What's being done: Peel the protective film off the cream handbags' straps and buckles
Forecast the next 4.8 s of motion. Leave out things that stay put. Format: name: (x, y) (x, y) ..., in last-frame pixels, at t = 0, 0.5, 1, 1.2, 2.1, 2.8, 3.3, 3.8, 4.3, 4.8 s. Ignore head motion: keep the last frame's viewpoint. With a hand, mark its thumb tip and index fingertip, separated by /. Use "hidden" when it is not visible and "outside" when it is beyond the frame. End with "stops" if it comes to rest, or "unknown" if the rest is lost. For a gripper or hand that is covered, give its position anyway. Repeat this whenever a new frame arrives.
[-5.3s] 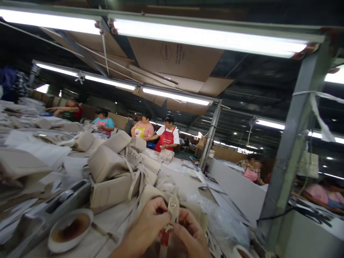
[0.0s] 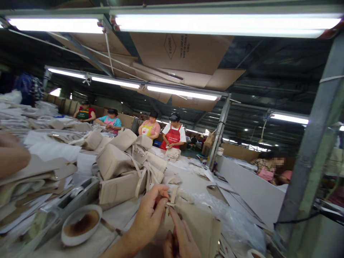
cream handbag with buckle strap: (188, 226) (190, 228) (178, 223) (179, 219) (179, 216) stops
left hand: (166, 199)/(169, 197) (168, 202)/(180, 200) (169, 223)/(167, 232) (176, 219)/(169, 226) (175, 215)/(174, 229) (174, 219)/(176, 223) stops

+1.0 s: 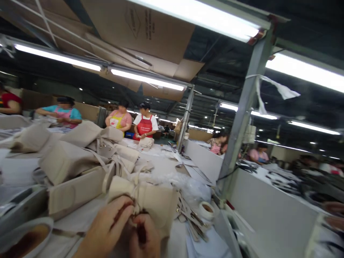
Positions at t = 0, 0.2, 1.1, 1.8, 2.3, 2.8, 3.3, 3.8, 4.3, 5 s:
cream handbag with buckle strap: (142, 206) (145, 203) (145, 200) stops
left hand: (133, 210)/(132, 218) (141, 204)/(135, 212) (141, 201)/(141, 213) (140, 204)/(143, 207) stops

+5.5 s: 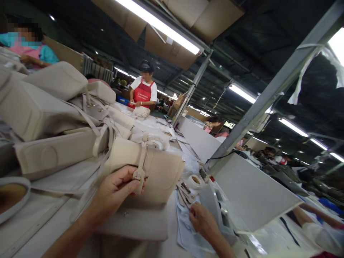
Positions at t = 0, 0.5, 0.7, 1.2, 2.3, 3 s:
white protective sheet: hidden (194, 222) (193, 221) (196, 215) hidden (193, 221)

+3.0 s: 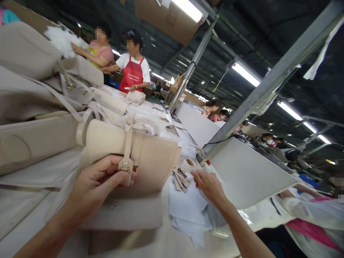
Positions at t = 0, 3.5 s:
white protective sheet: (188, 204) (126, 168)
left hand: (129, 172)/(130, 172) (109, 167)/(101, 170)
right hand: (193, 174)/(194, 183) (134, 159)/(123, 156)

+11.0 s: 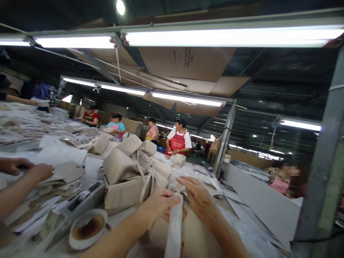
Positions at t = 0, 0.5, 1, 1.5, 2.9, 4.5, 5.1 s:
cream handbag with buckle strap: (187, 229) (184, 235) (182, 230) (177, 225) hidden (180, 226) (170, 214)
white protective sheet: (175, 226) (172, 231) (172, 232) (171, 226) hidden (175, 212) (173, 209)
left hand: (186, 198)/(182, 208) (184, 195)/(179, 203) (181, 199)/(174, 205) (176, 200)/(169, 207) unknown
right hand: (189, 188)/(175, 181) (191, 191)/(183, 185) (178, 197)/(180, 203) (178, 201)/(180, 200) (232, 241)/(225, 234) (186, 228)/(194, 247) (176, 204)/(179, 214)

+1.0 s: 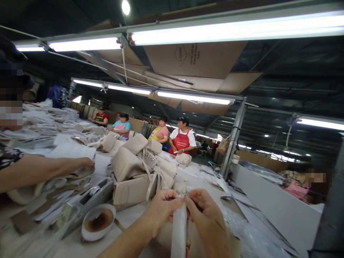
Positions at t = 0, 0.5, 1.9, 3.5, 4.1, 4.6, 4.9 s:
cream handbag with buckle strap: (189, 228) (184, 223) hidden (187, 224) (176, 212) (184, 221) (185, 224)
white protective sheet: (179, 229) (178, 224) hidden (182, 210) (179, 207) (180, 211) (177, 220)
right hand: (185, 196)/(187, 201) (185, 199)/(186, 199) (242, 242)/(234, 235) (193, 227)/(202, 246) (183, 203)/(186, 213) (184, 206)/(187, 215) (177, 202)/(177, 206)

